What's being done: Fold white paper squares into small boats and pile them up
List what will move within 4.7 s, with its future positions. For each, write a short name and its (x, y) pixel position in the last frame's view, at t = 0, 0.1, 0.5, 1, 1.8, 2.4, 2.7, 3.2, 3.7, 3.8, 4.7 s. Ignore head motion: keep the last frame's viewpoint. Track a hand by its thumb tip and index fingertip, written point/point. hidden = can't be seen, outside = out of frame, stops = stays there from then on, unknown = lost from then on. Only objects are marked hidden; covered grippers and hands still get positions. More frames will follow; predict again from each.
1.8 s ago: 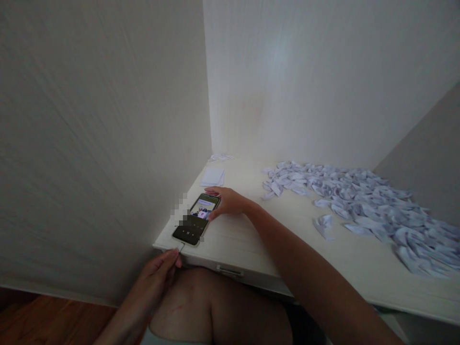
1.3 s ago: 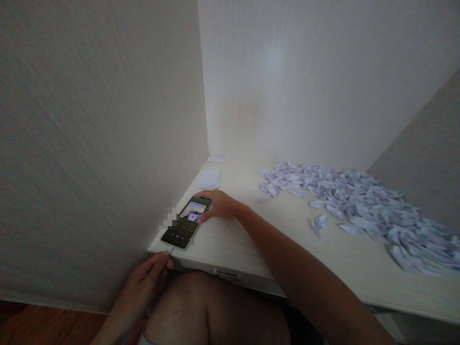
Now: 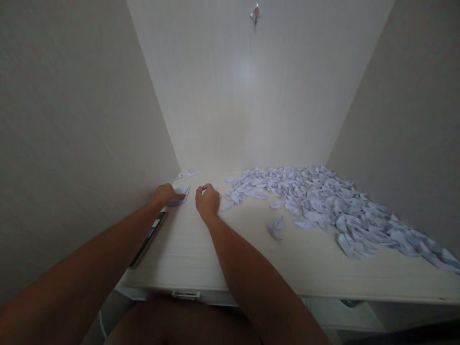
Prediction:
white paper square: (181, 194) (181, 193) (182, 190) (174, 181) (171, 192) (187, 179) (196, 197) (197, 202) (200, 205) (200, 206) (202, 211)
right hand: (201, 188)/(201, 190) (202, 188)/(201, 190) (201, 188)/(201, 191) (202, 189)/(201, 191) (192, 206)/(192, 206) (198, 194)/(202, 172) (209, 201)/(204, 201) (207, 209)/(211, 210) (207, 204)/(213, 208) (207, 204)/(214, 206) (207, 207)/(206, 200)

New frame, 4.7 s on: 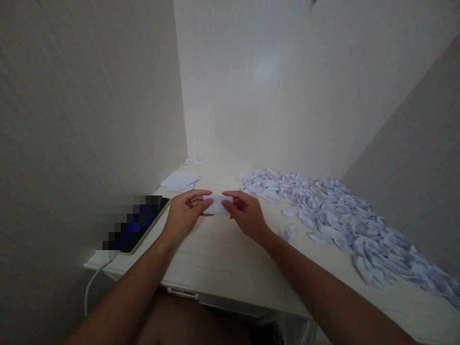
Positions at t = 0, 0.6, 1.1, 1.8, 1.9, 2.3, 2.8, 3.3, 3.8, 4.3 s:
white paper square: (218, 205) (218, 203) (219, 203) (218, 208) (218, 209) (219, 219) (220, 218) (222, 209) stops
left hand: (216, 200)/(211, 193) (214, 200)/(211, 191) (214, 198)/(210, 191) (215, 201)/(211, 196) (216, 202)/(212, 198) (220, 210)/(216, 202) (221, 209)/(216, 196) (218, 203)/(213, 195) (217, 202)/(212, 189) (225, 212)/(218, 194)
right hand: (223, 202)/(221, 194) (224, 199)/(225, 197) (224, 200)/(225, 197) (223, 201)/(223, 207) (222, 203)/(223, 210) (220, 210)/(222, 219) (221, 209)/(221, 218) (225, 200)/(223, 208) (226, 199)/(224, 207) (228, 197)/(224, 204)

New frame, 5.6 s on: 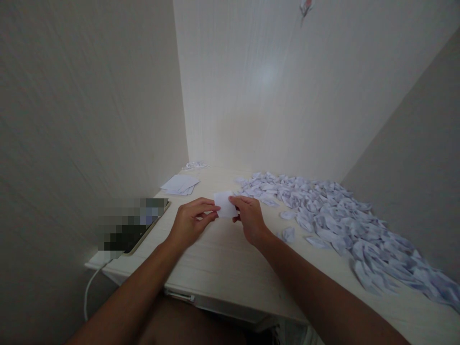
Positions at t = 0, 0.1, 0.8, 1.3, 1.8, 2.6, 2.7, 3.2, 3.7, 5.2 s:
white paper square: (226, 205) (225, 205) (219, 197) (217, 201) (216, 204) (214, 211) (213, 211) (215, 211) (216, 207) (214, 203)
left hand: (218, 213)/(222, 209) (216, 212)/(221, 208) (213, 208)/(214, 205) (213, 204)/(208, 191) (213, 204)/(209, 197) (213, 205)/(211, 208) (215, 207)/(212, 209) (216, 209)/(215, 211) (217, 208)/(214, 214) (213, 202)/(211, 195)
right hand: (230, 197)/(228, 204) (230, 197)/(227, 204) (221, 203)/(219, 207) (219, 202)/(224, 206) (218, 203)/(223, 196) (218, 205)/(218, 211) (217, 207)/(217, 214) (219, 207)/(218, 214) (221, 203)/(220, 210) (214, 208)/(211, 204)

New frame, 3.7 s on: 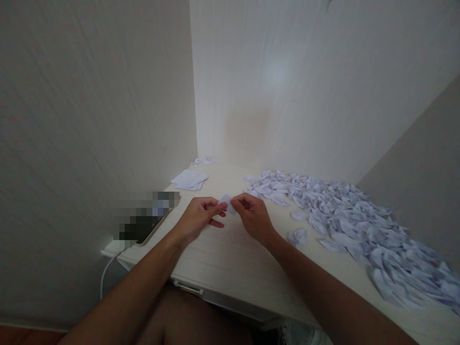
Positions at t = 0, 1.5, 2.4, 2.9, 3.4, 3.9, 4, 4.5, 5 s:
white paper square: (227, 204) (226, 200) (227, 207) (214, 232) stops
left hand: (229, 204)/(225, 210) (225, 198)/(222, 192) (223, 202)/(224, 198) (211, 224)/(211, 227) (209, 225)/(210, 227) (205, 234)/(214, 233) stops
right hand: (232, 200)/(231, 207) (226, 204)/(222, 200) (227, 210)/(228, 195) (216, 231)/(216, 227) (212, 244)/(214, 233) stops

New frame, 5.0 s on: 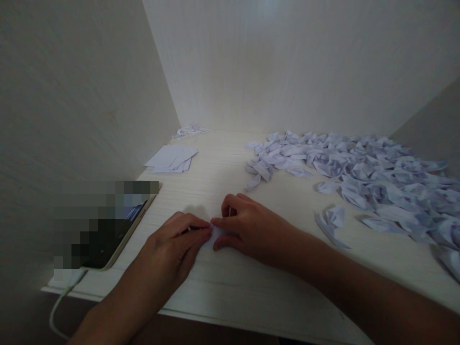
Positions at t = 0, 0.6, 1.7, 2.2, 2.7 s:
white paper square: (215, 234) (205, 237) (218, 241) (215, 244) (216, 244)
left hand: (203, 237)/(217, 236) (179, 269)/(197, 251) (206, 266)/(219, 246) (204, 263)/(219, 245) (205, 261)/(220, 245)
right hand: (214, 246)/(214, 231) (214, 246)/(214, 228) (226, 231)/(231, 223) (225, 248)/(221, 237) (223, 245)/(218, 240)

